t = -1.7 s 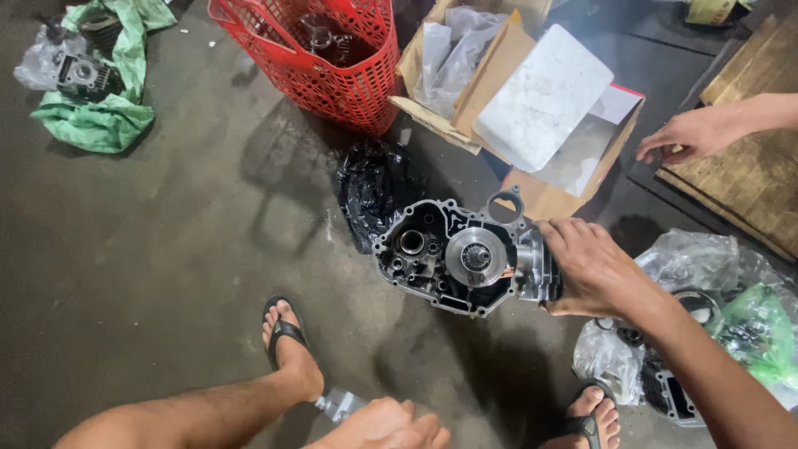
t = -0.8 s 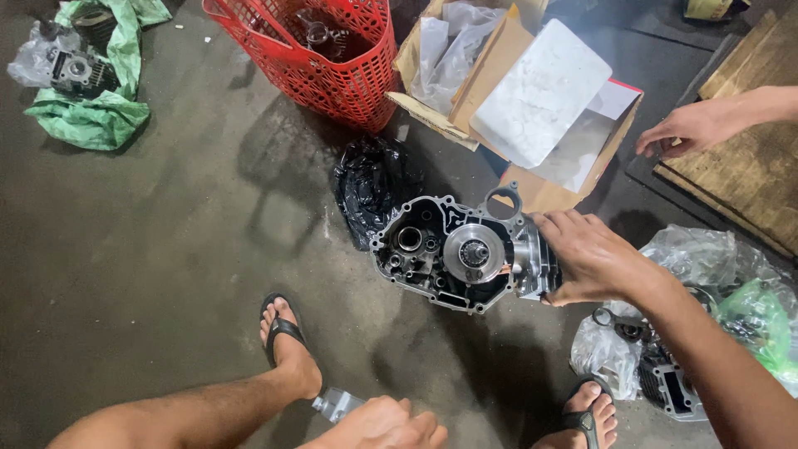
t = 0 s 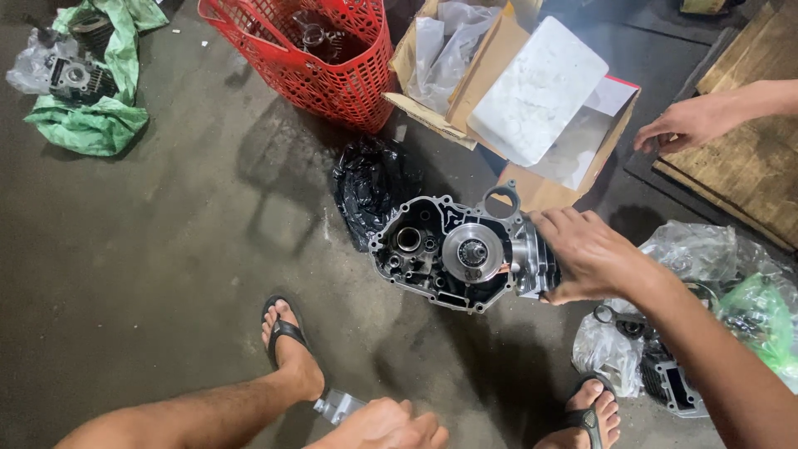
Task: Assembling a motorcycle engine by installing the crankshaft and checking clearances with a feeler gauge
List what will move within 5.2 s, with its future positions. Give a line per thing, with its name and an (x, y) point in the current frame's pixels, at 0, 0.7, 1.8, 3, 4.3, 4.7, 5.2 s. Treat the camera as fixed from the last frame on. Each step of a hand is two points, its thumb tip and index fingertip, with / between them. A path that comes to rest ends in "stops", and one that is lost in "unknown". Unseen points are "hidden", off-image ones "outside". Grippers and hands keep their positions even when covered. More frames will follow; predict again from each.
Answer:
finned silver cylinder block: (539, 262) (538, 261) (540, 264) (537, 261) (568, 280) (567, 278) (594, 277)
silver crankcase half with round bores: (340, 407) (338, 406) (337, 409) (338, 404) (345, 403) (459, 436) (454, 346)
left hand: (426, 444)/(420, 443) (425, 442)/(420, 440) (425, 446)/(421, 445) (429, 443)/(418, 445) (432, 434)/(422, 425) (443, 419)/(425, 405) (352, 265)/(366, 286)
right hand: (552, 307)/(535, 214) (553, 305)/(537, 218) (551, 307)/(542, 221) (546, 304)/(538, 219) (574, 317)/(576, 242) (566, 315)/(573, 239) (576, 278)/(536, 293)

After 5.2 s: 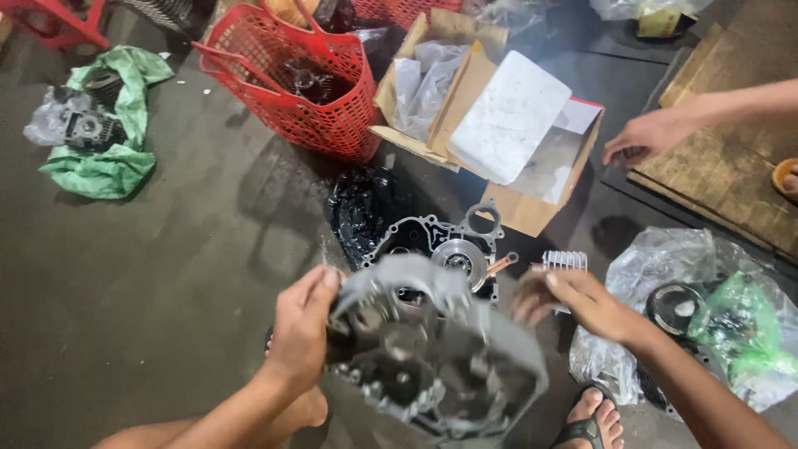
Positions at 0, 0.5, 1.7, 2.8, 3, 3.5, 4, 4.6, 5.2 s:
silver crankcase half with round bores: (434, 349) (428, 282) (435, 270) stops
left hand: (333, 280)/(348, 299) (344, 250)/(362, 264) (388, 276)/(370, 255) (387, 275)/(370, 255) (386, 275)/(370, 253) (385, 260)/(369, 246) (390, 230)/(388, 251) (391, 227)/(388, 254) (377, 227)/(378, 254)
right hand: (547, 276)/(515, 294) (499, 283)/(488, 271) (491, 264)/(497, 272) (485, 260)/(493, 265) (483, 262)/(495, 266) (485, 263)/(500, 265) (486, 263)/(500, 265) (479, 263)/(489, 267) (478, 263)/(485, 270)

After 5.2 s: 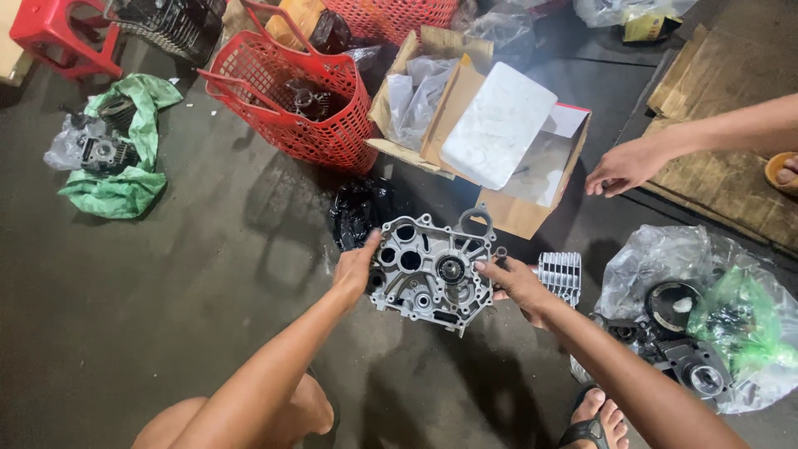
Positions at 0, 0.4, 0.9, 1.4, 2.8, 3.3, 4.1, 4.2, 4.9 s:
silver crankcase half with round bores: (431, 272) (435, 271) (442, 276) (448, 285) stops
left hand: (375, 233)/(378, 260) (373, 243)/(381, 262) (395, 237)/(394, 258) (402, 247)/(396, 259) (405, 218)/(401, 247) (403, 221)/(404, 249) (407, 230)/(398, 259) stops
right hand: (474, 263)/(483, 270) (477, 260)/(484, 268) (497, 267)/(502, 283) (509, 283)/(518, 274) (491, 266)/(511, 262) (490, 265)/(507, 259) (496, 267)/(502, 264) stops

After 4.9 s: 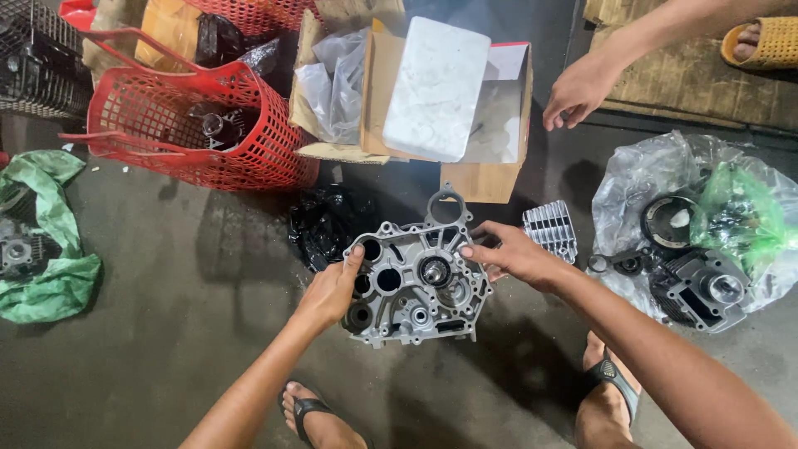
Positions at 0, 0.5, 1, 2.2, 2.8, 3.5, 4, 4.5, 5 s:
silver crankcase half with round bores: (415, 283) (415, 285) (409, 284) (419, 291) (437, 313) (428, 312) (415, 304) (407, 300) (426, 307)
left hand: (356, 247)/(360, 278) (357, 252)/(361, 283) (391, 305)/(365, 221) (436, 349)/(390, 254) (427, 294)/(432, 268) (438, 313)/(401, 250) (410, 315)/(431, 244) (407, 309)/(436, 251) (425, 288)/(436, 259)
right hand: (461, 250)/(470, 241) (460, 251)/(468, 243) (481, 237)/(487, 262) (486, 243)/(483, 250) (492, 235)/(486, 240) (480, 239)/(479, 243) (470, 237)/(473, 256) (467, 242)/(471, 259) (476, 237)/(470, 244)

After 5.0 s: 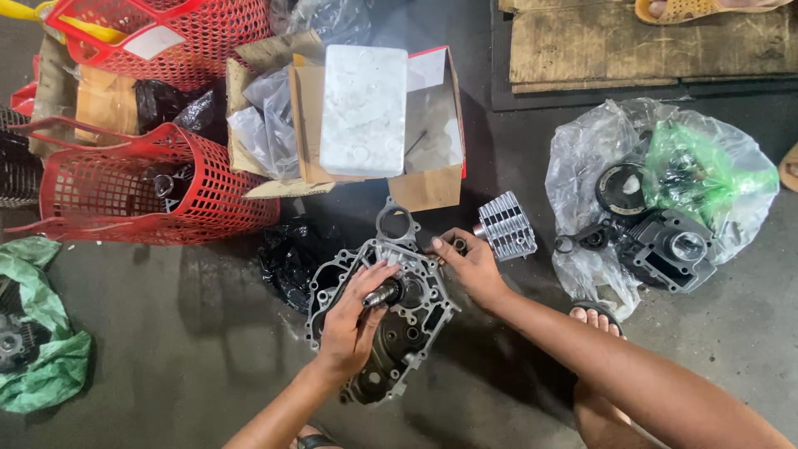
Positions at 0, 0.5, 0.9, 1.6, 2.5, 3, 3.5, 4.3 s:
silver crankcase half with round bores: (391, 324) (390, 323) (389, 320) (378, 311) (380, 311) (378, 307) (383, 310) (376, 312)
left hand: (388, 306)/(393, 275) (406, 320)/(396, 311) (388, 269)/(387, 314) (379, 265)/(394, 308) (397, 270)/(381, 314) (382, 283)/(387, 308) (353, 287)/(387, 298) (308, 317)/(305, 310)
right hand: (439, 242)/(436, 250) (428, 227)/(432, 243) (428, 237)/(428, 250) (439, 243)/(431, 256) (431, 266)/(444, 283) (432, 269)/(448, 282) (432, 272)/(449, 285) (402, 283)/(417, 233)

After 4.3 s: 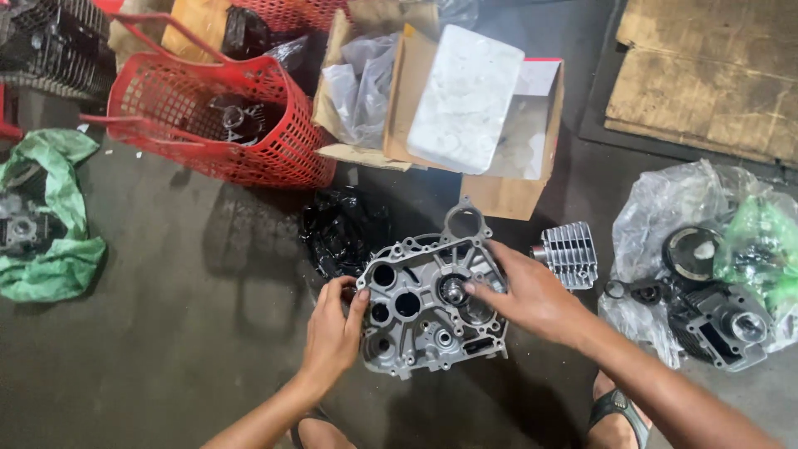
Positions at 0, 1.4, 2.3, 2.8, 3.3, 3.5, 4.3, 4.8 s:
silver crankcase half with round bores: (431, 307) (429, 303) (427, 289) (426, 298) (428, 300) (429, 291) (430, 310) (461, 319)
left hand: (364, 293)/(355, 284) (363, 323)/(338, 325) (355, 300)/(338, 280) (368, 278)/(358, 290) (364, 266)/(357, 292) (360, 270)/(357, 288) (312, 286)/(327, 265) (325, 350)/(337, 320)
right hand: (471, 287)/(490, 240) (461, 294)/(488, 233) (469, 291)/(497, 239) (464, 291)/(491, 234) (457, 292)/(483, 234) (455, 287)/(487, 225) (519, 350)/(553, 242) (599, 137)/(583, 144)

